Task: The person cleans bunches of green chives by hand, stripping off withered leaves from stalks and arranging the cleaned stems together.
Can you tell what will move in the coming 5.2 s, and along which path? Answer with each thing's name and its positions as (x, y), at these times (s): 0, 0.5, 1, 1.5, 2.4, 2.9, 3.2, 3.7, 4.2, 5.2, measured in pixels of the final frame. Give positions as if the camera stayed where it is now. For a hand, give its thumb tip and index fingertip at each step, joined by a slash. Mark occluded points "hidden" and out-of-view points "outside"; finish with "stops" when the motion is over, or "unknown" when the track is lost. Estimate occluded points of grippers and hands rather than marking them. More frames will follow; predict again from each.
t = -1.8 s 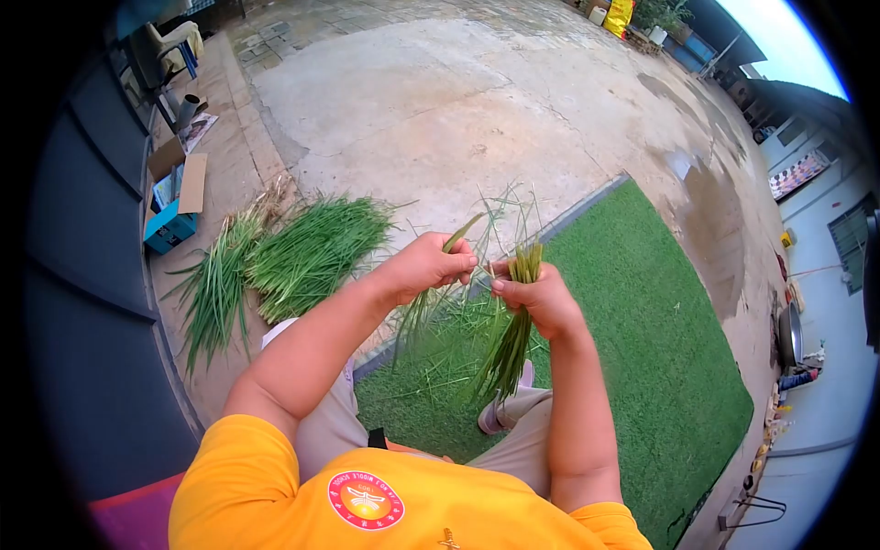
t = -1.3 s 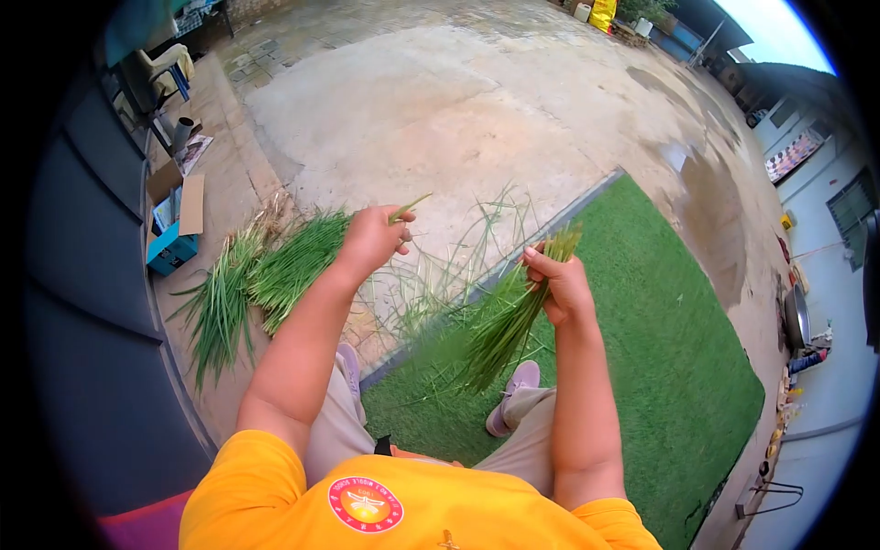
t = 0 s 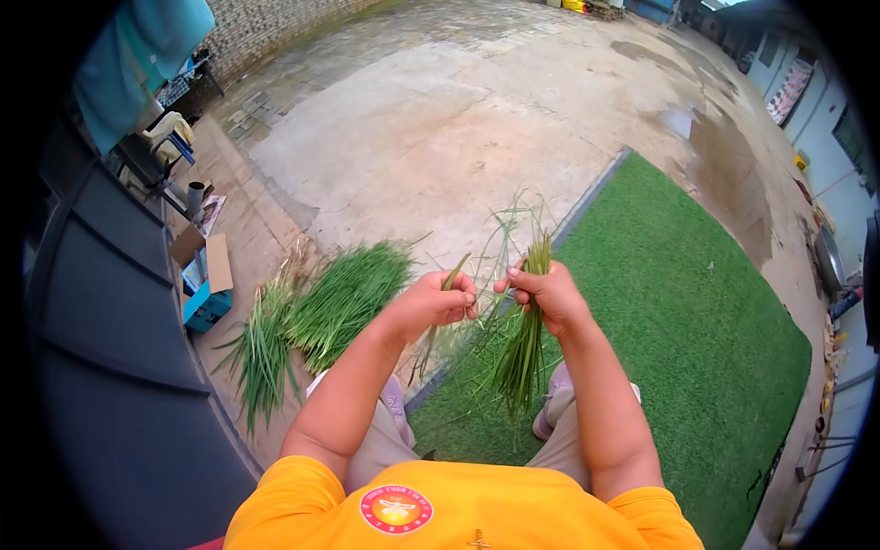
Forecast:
small bunch of green chives: (528, 320) (542, 305) (509, 324) (517, 327) (508, 330) (508, 324) (510, 322) (516, 326) (513, 324) (525, 321)
single chive stalk: (440, 298) (417, 284) (461, 308) (466, 308) (451, 303) (435, 307) (460, 305) (462, 309) (462, 308) (433, 301)
left hand: (474, 297)/(473, 297) (439, 272)/(441, 262) (489, 308)/(489, 293) (477, 306)/(488, 306) (467, 299)/(466, 307) (450, 287)/(457, 297) (467, 299)/(475, 310) (461, 304)/(471, 300) (458, 313)/(468, 304) (434, 308)/(439, 303)
right hand: (510, 271)/(513, 272) (534, 247)/(530, 250) (482, 283)/(484, 284) (503, 273)/(507, 276) (485, 298)/(488, 285) (493, 285)/(495, 276) (494, 285)/(498, 277) (504, 279)/(511, 278) (502, 280)/(508, 278) (502, 295)/(509, 291)

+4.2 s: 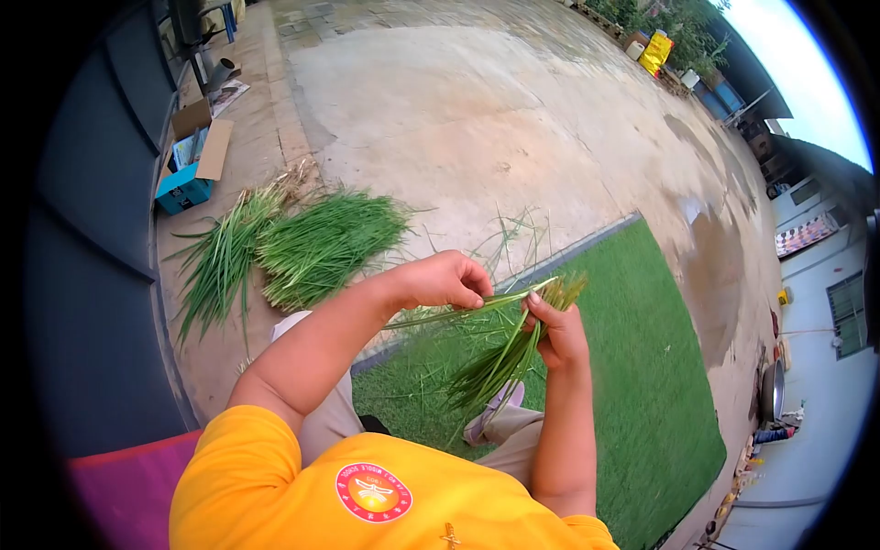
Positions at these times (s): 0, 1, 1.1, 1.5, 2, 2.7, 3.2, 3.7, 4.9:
small bunch of green chives: (523, 338) (535, 340) (539, 343) (542, 334) (526, 334) (570, 336) (524, 332) (519, 334) (590, 325)
single chive stalk: (481, 304) (458, 287) (457, 280) (445, 240) (507, 286) (452, 205) hidden hidden hidden
left hand: (477, 308)/(488, 303) (457, 294)/(462, 291) (449, 287)/(455, 284) (443, 252)/(446, 245) (494, 295)/(500, 290) (449, 215)/(454, 200) (529, 323)/(533, 303) (525, 299)/(527, 310) (481, 298)/(489, 309)
right hand: (531, 294)/(534, 294) (522, 307)/(528, 305) (531, 303)/(537, 303) (561, 281)/(559, 283) (539, 282)/(538, 284) (599, 287)/(597, 290) (540, 287)/(539, 291) (557, 278)/(548, 270) (661, 310)/(652, 308)

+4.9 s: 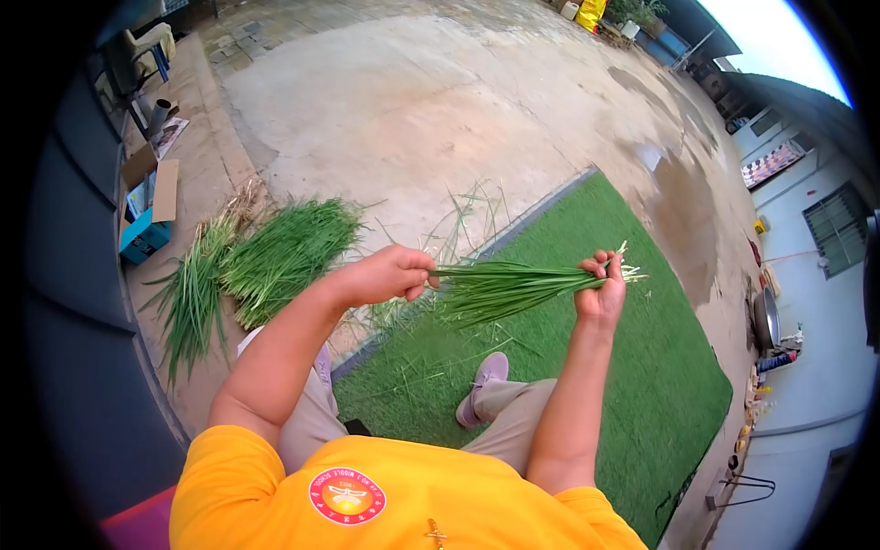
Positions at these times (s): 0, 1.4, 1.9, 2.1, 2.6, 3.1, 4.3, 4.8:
small bunch of green chives: (539, 283) (453, 320) (163, 346) (253, 425) (267, 414) (246, 412) stops
left hand: (425, 278)/(435, 288) (484, 344)/(489, 301) (169, 372)/(166, 370) (238, 433)/(235, 434) (251, 416)/(238, 415) (239, 272)/(233, 255) (248, 278)/(247, 273) (257, 294)/(253, 279)
right hand: (621, 256)/(611, 255) (501, 252)/(487, 267) (584, 265)/(567, 253) (571, 280)/(556, 272) (573, 307)/(559, 305) (537, 290)/(525, 290) (512, 298)/(509, 301) (512, 305)/(510, 305)

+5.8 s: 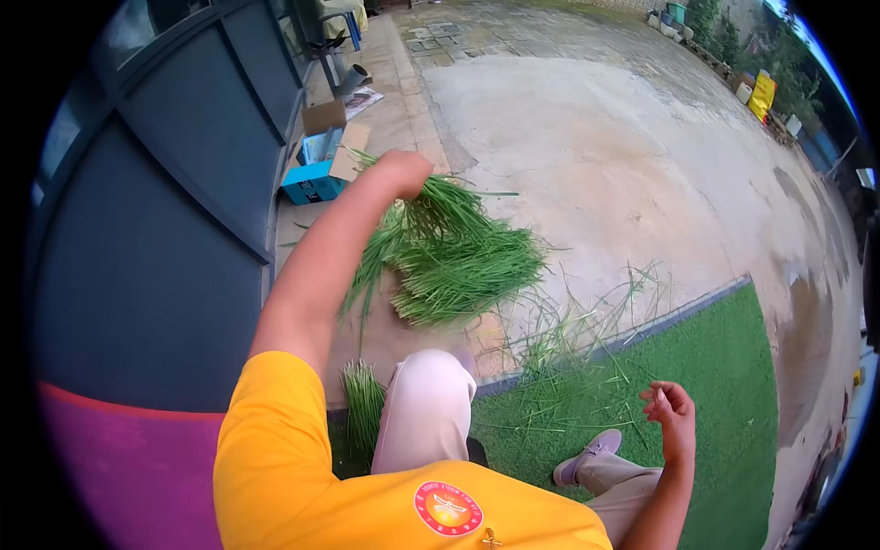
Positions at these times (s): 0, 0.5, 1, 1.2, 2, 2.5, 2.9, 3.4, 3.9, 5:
thick bunch of green chives: (429, 197) (596, 315) (658, 379) (684, 357) (677, 371) (680, 367) (666, 363) (672, 360) (666, 352) (660, 356)
left hand: (409, 185)/(418, 180) (600, 271)/(607, 266) (713, 356)/(698, 289) (666, 383)/(667, 378) (665, 357)/(668, 349) (655, 345)/(664, 343) (651, 329)/(657, 331) (654, 362)/(654, 353) (676, 334)/(672, 323) (657, 339)/(654, 336)
right hand: (659, 390)/(654, 384) (588, 356)/(636, 255) (704, 373)/(697, 358) (722, 359)/(712, 336) (710, 351)/(701, 340) (710, 353)/(703, 342) (691, 348)/(684, 341) (688, 348)/(685, 338) (662, 357)/(664, 342) (670, 352)/(668, 342)

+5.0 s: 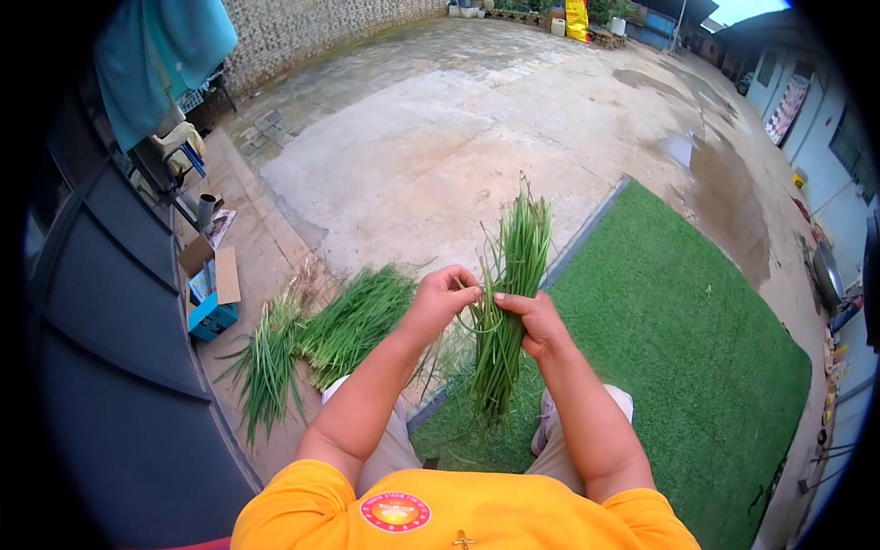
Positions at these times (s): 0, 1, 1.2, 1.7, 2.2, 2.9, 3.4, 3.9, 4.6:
thick bunch of green chives: (509, 302) (509, 297) (504, 297) (499, 298) (495, 301) (472, 307) (469, 298) (420, 353) (518, 386)
left hand: (478, 292)/(474, 291) (480, 294)/(477, 294) (470, 280)/(469, 282) (484, 290)/(476, 289) (452, 263)/(456, 269) (428, 250)/(422, 245) (406, 257)/(402, 250) (370, 249)/(361, 250) (517, 312)/(504, 266)
right hand: (499, 295)/(497, 288) (502, 289)/(500, 284) (494, 297)/(494, 288) (489, 292)/(488, 284) (480, 301)/(482, 293) (460, 326)/(458, 313) (464, 313)/(468, 299) (427, 340)/(410, 344) (512, 373)/(507, 374)

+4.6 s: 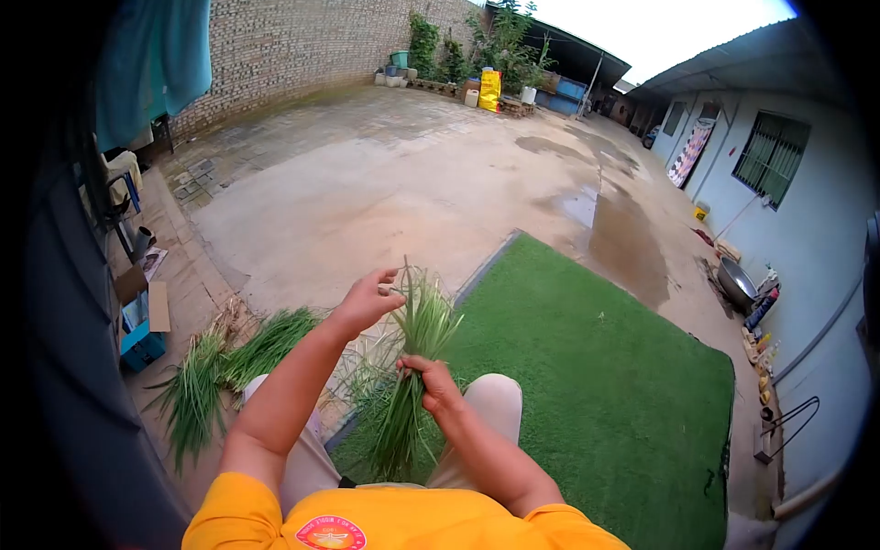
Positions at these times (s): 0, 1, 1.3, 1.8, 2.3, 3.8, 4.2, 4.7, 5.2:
thick bunch of green chives: (411, 368) (362, 296) (383, 311) (366, 296) (347, 290) (343, 301) (361, 311) (374, 318) (357, 316)
left hand: (402, 300)/(393, 273) (368, 288)/(378, 284) (392, 309)/(401, 306) (370, 281)/(376, 285) (351, 277)/(359, 278) (353, 293)/(355, 294) (371, 308)/(376, 306) (385, 321)/(384, 321) (368, 315)/(368, 314)
right hand: (405, 357)/(401, 359) (441, 271)/(441, 268) (450, 265)/(446, 267) (449, 268)/(444, 276) (483, 258)/(478, 260) (538, 274)/(533, 269) (481, 254)/(478, 256) (456, 258)/(455, 266) (449, 257)/(446, 259)

